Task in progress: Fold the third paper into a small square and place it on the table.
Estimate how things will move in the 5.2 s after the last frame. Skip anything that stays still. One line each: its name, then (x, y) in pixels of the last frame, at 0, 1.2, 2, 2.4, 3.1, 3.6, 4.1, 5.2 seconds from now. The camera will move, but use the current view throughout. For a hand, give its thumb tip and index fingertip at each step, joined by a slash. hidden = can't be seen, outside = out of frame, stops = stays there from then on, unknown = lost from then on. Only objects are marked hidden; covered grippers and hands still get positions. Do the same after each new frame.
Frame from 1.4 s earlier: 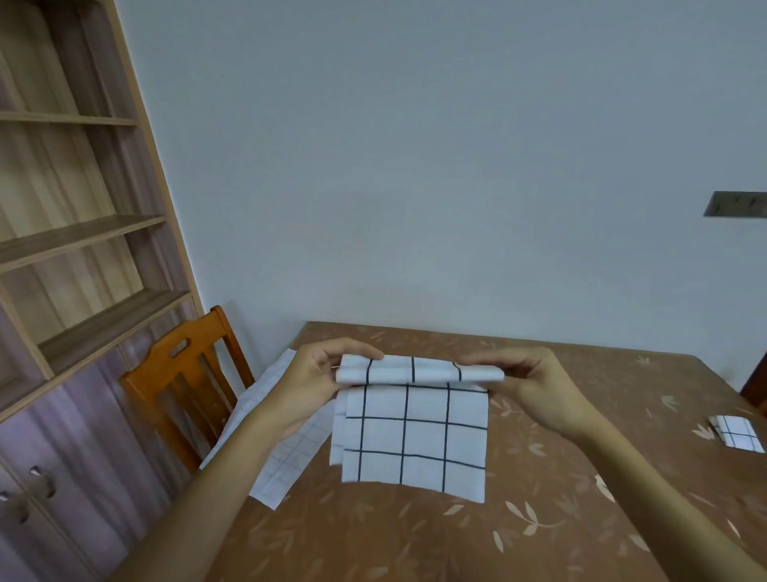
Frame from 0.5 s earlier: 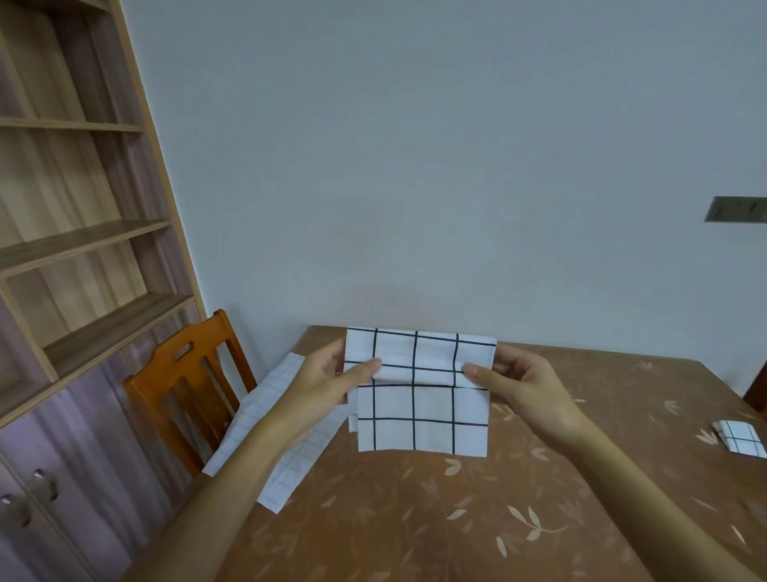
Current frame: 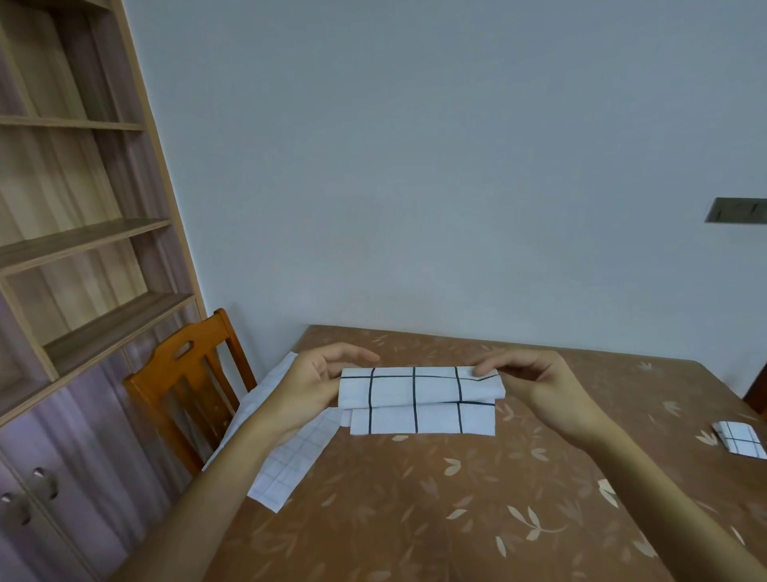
white grid-patterned paper sheet: (421, 400) (417, 396) (429, 397) (432, 427) (423, 385) (437, 397) (440, 421) (433, 402)
left hand: (364, 377)/(376, 360) (418, 380)/(423, 373) (407, 375)/(420, 374) (393, 384)/(415, 396) (386, 360)/(407, 363) (426, 397)/(418, 357) (419, 401)/(431, 380) (419, 386)/(420, 363)
right hand: (491, 377)/(479, 376) (433, 385)/(423, 396) (447, 376)/(426, 377) (462, 393)/(448, 402) (444, 406)/(439, 380) (445, 412)/(447, 377) (449, 398)/(444, 387) (443, 380)/(434, 362)

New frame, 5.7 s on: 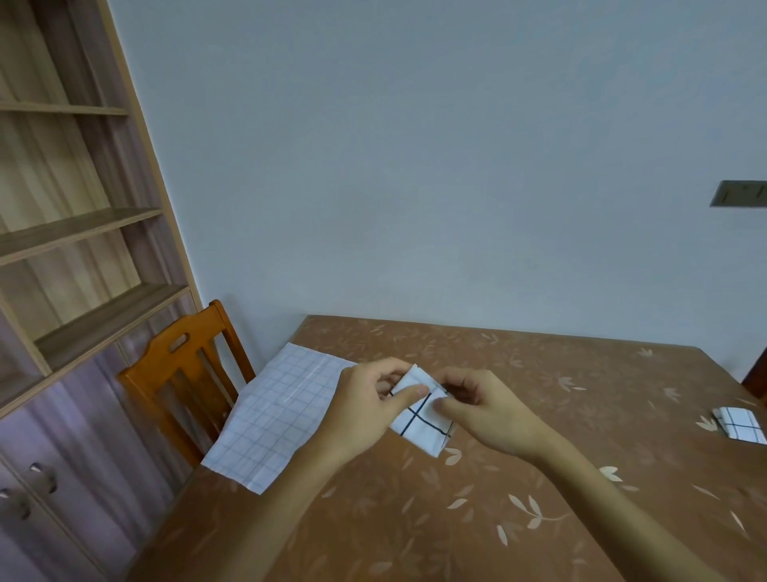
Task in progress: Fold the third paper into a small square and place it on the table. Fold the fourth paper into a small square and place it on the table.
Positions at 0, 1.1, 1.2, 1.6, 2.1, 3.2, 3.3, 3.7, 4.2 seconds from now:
white grid-patterned paper sheet: (423, 412) (420, 530) (417, 541) (409, 559) stops
left hand: (423, 386)/(423, 372) (405, 509)/(402, 493) (402, 528)/(400, 509) (403, 557)/(406, 539) (390, 557)/(383, 543) outside outside outside (126, 504)/(133, 501)
right hand: (437, 396)/(421, 397) (456, 526)/(446, 531) (456, 539)/(450, 533) (417, 581)/(408, 549) outside/(434, 563) outside outside (153, 581)/(163, 560) (194, 495)/(207, 484)

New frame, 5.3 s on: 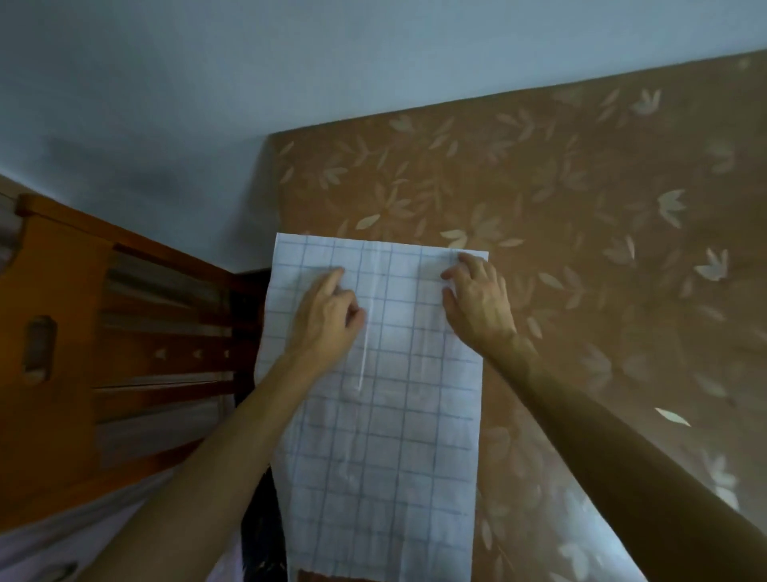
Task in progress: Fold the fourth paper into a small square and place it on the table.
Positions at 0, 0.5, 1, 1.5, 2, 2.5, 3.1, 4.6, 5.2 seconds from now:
white grid-patterned paper sheet: (378, 408) (376, 413) (359, 481) hidden hidden hidden hidden hidden hidden
left hand: (359, 313)/(349, 315) (370, 301)/(359, 272) (333, 311)/(285, 331) unknown
right hand: (452, 292)/(450, 277) (459, 292)/(454, 289) (435, 307)/(460, 308) unknown

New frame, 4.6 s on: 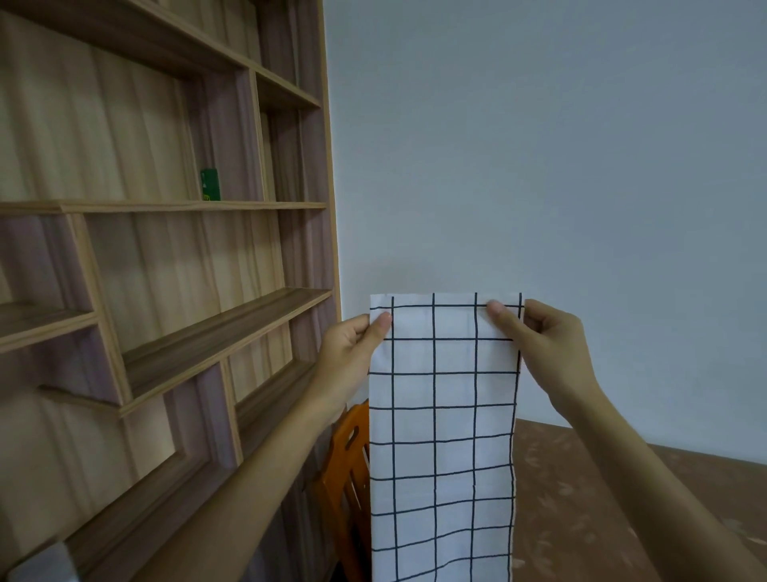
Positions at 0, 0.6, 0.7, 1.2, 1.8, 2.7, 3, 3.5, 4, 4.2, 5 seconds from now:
white grid-patterned paper sheet: (443, 438) (426, 437) (418, 431) (413, 425) (468, 430) (485, 433) (489, 417) (444, 421) (450, 438) (453, 435) (460, 409)
left hand: (385, 312)/(400, 324) (353, 332)/(369, 322) (347, 327)/(366, 320) (376, 325)/(378, 311) (406, 336)/(417, 333) (403, 298)/(426, 308) (431, 349)/(433, 333) (412, 336)/(410, 318) (390, 353)/(391, 345) (389, 351)/(396, 340) (404, 364)/(402, 338)
right hand: (492, 302)/(527, 341) (485, 333)/(461, 316) (492, 334)/(461, 323) (495, 316)/(474, 294) (502, 347)/(501, 334) (562, 349)/(522, 342) (546, 323)/(519, 312) (503, 344)/(484, 333) (511, 359)/(494, 354) (513, 353)/(501, 352) (523, 318)/(500, 301)

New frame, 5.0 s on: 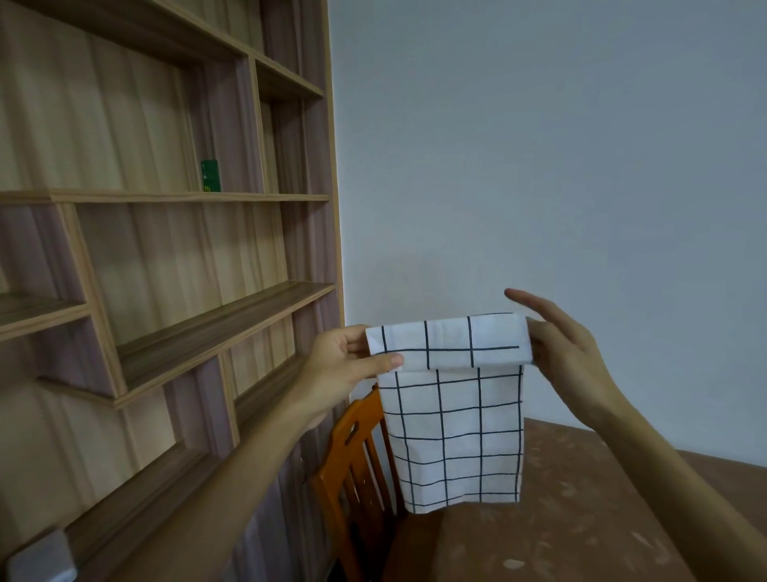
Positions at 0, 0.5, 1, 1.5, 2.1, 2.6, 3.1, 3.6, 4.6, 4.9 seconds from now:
white grid-patterned paper sheet: (455, 410) (457, 445) (434, 418) (430, 411) (427, 434) (431, 412) (440, 404) (453, 398) (415, 375) (409, 372)
left hand: (398, 362)/(397, 335) (394, 373)/(387, 354) (377, 340)/(389, 337) (381, 342)/(379, 317) (388, 363)/(401, 347) (392, 367)/(392, 338) (388, 356)/(388, 332) (381, 377)/(392, 354) (406, 383)/(412, 361) (418, 373)/(400, 350)
right hand: (524, 316)/(500, 298) (493, 350)/(486, 337) (505, 370)/(491, 370) (474, 364)/(474, 330) (480, 384)/(475, 368) (512, 397)/(468, 359) (479, 379)/(476, 348) (495, 369)/(485, 356) (450, 377)/(438, 374) (420, 399)/(431, 390)

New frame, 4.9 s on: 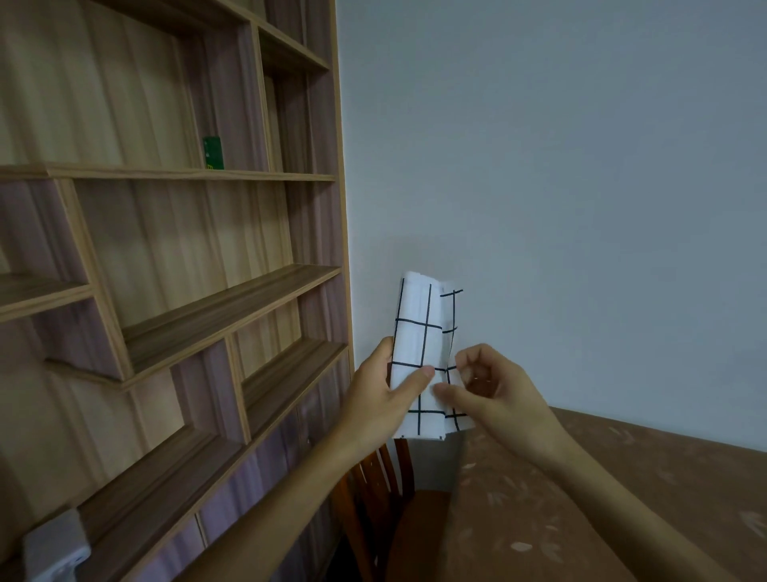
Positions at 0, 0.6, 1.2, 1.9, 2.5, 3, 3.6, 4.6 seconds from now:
white grid-patterned paper sheet: (425, 356) (393, 352) (407, 350) (429, 410) (452, 448) (456, 463) (464, 442) (508, 468)
left hand: (436, 358)/(415, 334) (410, 354)/(408, 340) (426, 354)/(432, 343) (444, 363)/(441, 354) (427, 416)/(445, 413) (446, 428)/(451, 421) (475, 444)/(463, 417) (496, 449)/(508, 459)
right hand: (437, 385)/(448, 375) (422, 420)/(417, 371) (443, 388)/(446, 392) (444, 411)/(438, 414) (463, 440)/(455, 434) (461, 480)/(458, 421) (481, 480)/(479, 464) (524, 450)/(514, 468)

